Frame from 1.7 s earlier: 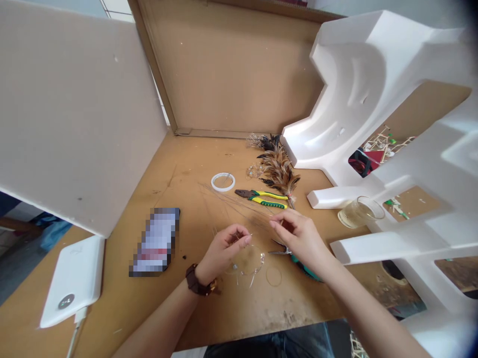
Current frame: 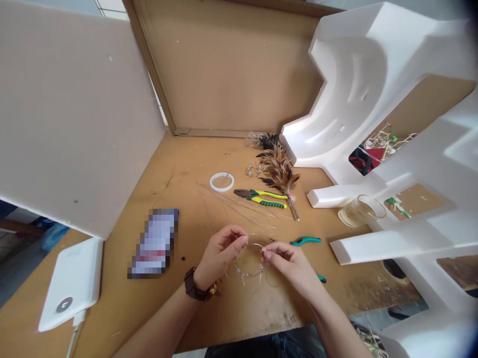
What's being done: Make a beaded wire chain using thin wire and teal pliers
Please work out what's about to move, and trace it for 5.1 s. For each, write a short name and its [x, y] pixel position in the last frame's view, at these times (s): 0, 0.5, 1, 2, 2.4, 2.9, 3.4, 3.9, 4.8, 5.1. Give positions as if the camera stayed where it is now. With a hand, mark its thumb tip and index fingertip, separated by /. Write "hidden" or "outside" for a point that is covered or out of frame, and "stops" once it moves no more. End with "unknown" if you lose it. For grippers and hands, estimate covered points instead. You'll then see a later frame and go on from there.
beaded wire chain: [249, 265] [250, 264] [253, 262] [254, 263] [255, 265] [253, 266] [247, 267] [247, 267] [243, 274] [245, 273]
teal needle-nose pliers: [300, 247] [300, 247] [300, 247] [300, 247] [300, 247] [300, 247] [300, 247] [300, 247] [297, 253] [298, 262]
left hand: [246, 238]/[246, 240] [247, 238]/[247, 241] [247, 238]/[247, 241] [249, 241]/[250, 247] [251, 245]/[254, 252] [250, 240]/[249, 250] [247, 237]/[255, 238] stops
right hand: [264, 253]/[262, 257] [261, 250]/[260, 253] [263, 248]/[260, 250] [270, 249]/[262, 245] [269, 251]/[261, 246] [267, 251]/[260, 254] [263, 251]/[256, 251] [264, 252]/[257, 253] [307, 261]/[302, 251] [318, 279]/[306, 269]

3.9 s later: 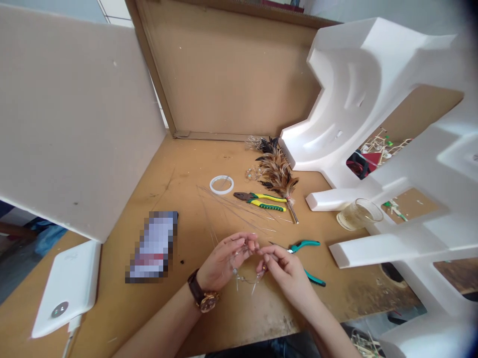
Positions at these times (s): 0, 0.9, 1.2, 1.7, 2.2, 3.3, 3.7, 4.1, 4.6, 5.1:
beaded wire chain: [247, 270] [243, 277] [245, 275] [245, 273] [245, 274] [245, 276] [245, 276] [247, 270] [258, 266] [258, 265]
teal needle-nose pliers: [298, 251] [297, 255] [299, 264] [293, 266] [292, 268] [294, 272] [293, 273] [294, 270] [303, 264] [295, 260]
left hand: [245, 240]/[255, 238] [242, 238]/[252, 240] [243, 240]/[254, 241] [245, 241]/[255, 241] [245, 241]/[254, 242] [246, 241]/[253, 244] [245, 241]/[254, 244] [245, 241]/[256, 241] [247, 245]/[258, 237] [251, 256]/[263, 241]
right hand: [264, 254]/[257, 255] [307, 264]/[302, 254] [317, 282]/[306, 272] [311, 283]/[301, 273] [311, 285]/[305, 277] [311, 291]/[305, 286] [311, 291]/[305, 287] [311, 289]/[307, 284] [319, 279]/[307, 271] [308, 272]/[300, 256]

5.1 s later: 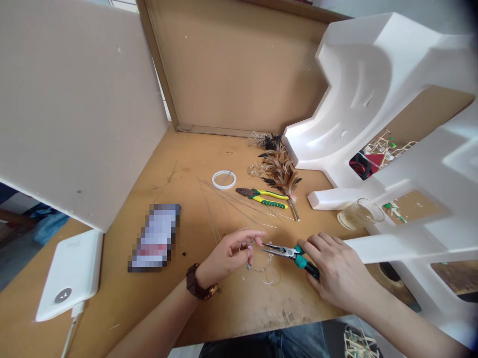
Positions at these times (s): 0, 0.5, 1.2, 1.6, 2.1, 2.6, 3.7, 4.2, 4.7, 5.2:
left hand: [254, 250]/[266, 236] [255, 251]/[267, 238] [258, 245]/[263, 240] [259, 240]/[259, 251] [258, 240]/[258, 248] [258, 239]/[258, 254] [260, 241]/[261, 247] [258, 240]/[263, 249] [256, 236]/[258, 251] [257, 238]/[257, 252]
right hand: [309, 268]/[302, 252] [306, 267]/[298, 248] [301, 264]/[298, 252] [300, 263]/[298, 249] [299, 261]/[296, 243] [301, 256]/[295, 239] [306, 256]/[301, 241] [308, 257]/[303, 241] [304, 256]/[298, 239] [299, 262]/[295, 242]

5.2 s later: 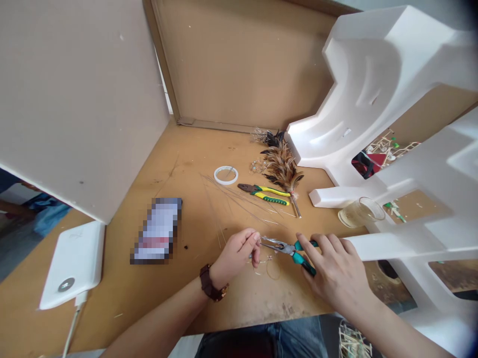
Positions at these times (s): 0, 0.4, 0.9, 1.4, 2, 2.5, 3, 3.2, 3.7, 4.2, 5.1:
beaded wire chain: [263, 254] [263, 254] [266, 252] [264, 250] [266, 246] [263, 240] [265, 246] [266, 243] [265, 226] [262, 218] [259, 210]
teal needle-nose pliers: [297, 253] [296, 254] [295, 255] [291, 258] [292, 259] [290, 259] [291, 246] [288, 241] [300, 235] stops
left hand: [260, 233]/[260, 247] [260, 234]/[260, 248] [259, 234]/[262, 247] [257, 234]/[261, 247] [259, 234]/[262, 247] [254, 227]/[256, 239] [253, 225]/[253, 234] [257, 229]/[252, 238] [250, 219]/[252, 231] [246, 216]/[246, 221] [243, 211]/[242, 216]
right hand: [302, 258]/[298, 238] [301, 261]/[298, 240] [303, 264]/[299, 243] [297, 266]/[295, 248] [299, 267]/[297, 249] [300, 270]/[294, 250] [293, 252]/[295, 239] [287, 248]/[290, 233] [265, 231]/[257, 227] [264, 224]/[257, 222] [263, 225]/[257, 222]

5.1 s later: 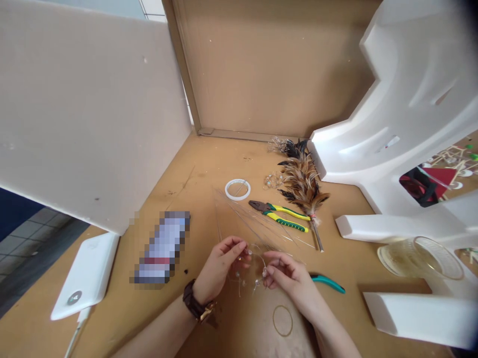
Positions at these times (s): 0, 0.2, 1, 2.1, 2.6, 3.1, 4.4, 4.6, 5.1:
beaded wire chain: [253, 271] [251, 273] [261, 327] outside outside outside hidden hidden outside
left hand: [246, 243]/[246, 247] [246, 244]/[247, 247] [257, 289]/[258, 298] [245, 266]/[252, 268] [268, 319]/[272, 321] [266, 316]/[273, 316] [271, 286]/[266, 282] [274, 291]/[268, 285] [280, 292]/[272, 289]
right hand: [268, 267]/[263, 258] [270, 263]/[261, 260] [265, 276]/[261, 282] [309, 258]/[308, 262] [236, 238]/[240, 234] [246, 242]/[249, 234] [275, 303]/[277, 291] [283, 318]/[282, 300] [286, 295]/[287, 298]

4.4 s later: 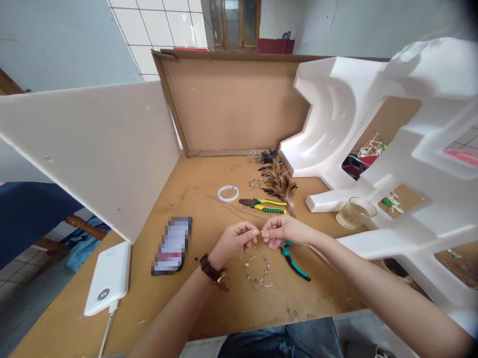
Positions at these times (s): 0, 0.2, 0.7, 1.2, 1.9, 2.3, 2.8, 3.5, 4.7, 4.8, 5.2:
beaded wire chain: [257, 268] [258, 268] [262, 267] [260, 265] [261, 264] [258, 262] [253, 258] stops
teal needle-nose pliers: [288, 255] [288, 255] [288, 255] [288, 255] [288, 255] [288, 255] [288, 255] [286, 248] [298, 242] [299, 243] [293, 242]
right hand: [262, 236]/[264, 235] [266, 240]/[267, 239] [271, 241]/[272, 243] [268, 238]/[270, 236] [267, 238]/[270, 237] [267, 240]/[270, 242] [264, 243]/[267, 248] [294, 272]/[288, 239] [304, 248]/[299, 236] [305, 245]/[299, 233] [307, 237]/[292, 230]

